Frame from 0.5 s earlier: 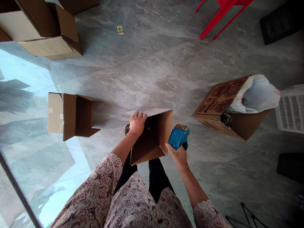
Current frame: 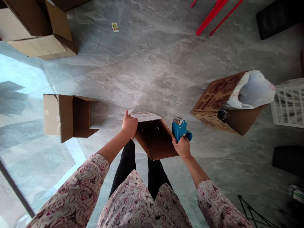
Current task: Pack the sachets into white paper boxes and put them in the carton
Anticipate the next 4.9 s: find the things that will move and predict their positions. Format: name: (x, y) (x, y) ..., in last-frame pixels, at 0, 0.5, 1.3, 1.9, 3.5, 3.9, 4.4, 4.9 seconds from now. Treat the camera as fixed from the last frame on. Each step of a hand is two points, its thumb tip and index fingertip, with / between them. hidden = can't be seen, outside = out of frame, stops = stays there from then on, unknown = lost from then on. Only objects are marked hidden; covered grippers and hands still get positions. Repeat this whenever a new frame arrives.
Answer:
yellow and white cardboard box: (153, 136) (148, 140) (139, 140) (139, 140) (136, 132) (134, 131) (130, 130) (136, 132)
blue tape dispenser: (181, 129) (174, 131) (169, 129) (164, 127) hidden (162, 133) (157, 128) (151, 129)
left hand: (133, 123)/(137, 122) (131, 125)/(137, 122) (142, 135)/(144, 126) (148, 152)/(144, 134) (141, 140)/(134, 125) (139, 139)/(133, 124) (136, 139)/(135, 126) (124, 131)/(118, 117)
right hand: (174, 138)/(177, 138) (166, 141)/(169, 140) unknown

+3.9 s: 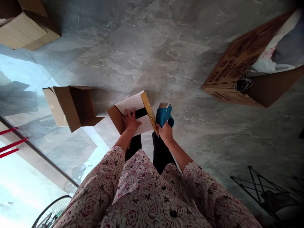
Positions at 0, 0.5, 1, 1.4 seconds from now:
blue tape dispenser: (164, 115) (158, 110) (152, 112) (152, 112)
left hand: (140, 122)/(133, 108) (138, 123)/(135, 110) (121, 116)/(113, 103) (137, 104)/(131, 96)
right hand: (157, 124)/(161, 122) (151, 122)/(154, 119) (148, 122)/(150, 120) (148, 122)/(150, 119)

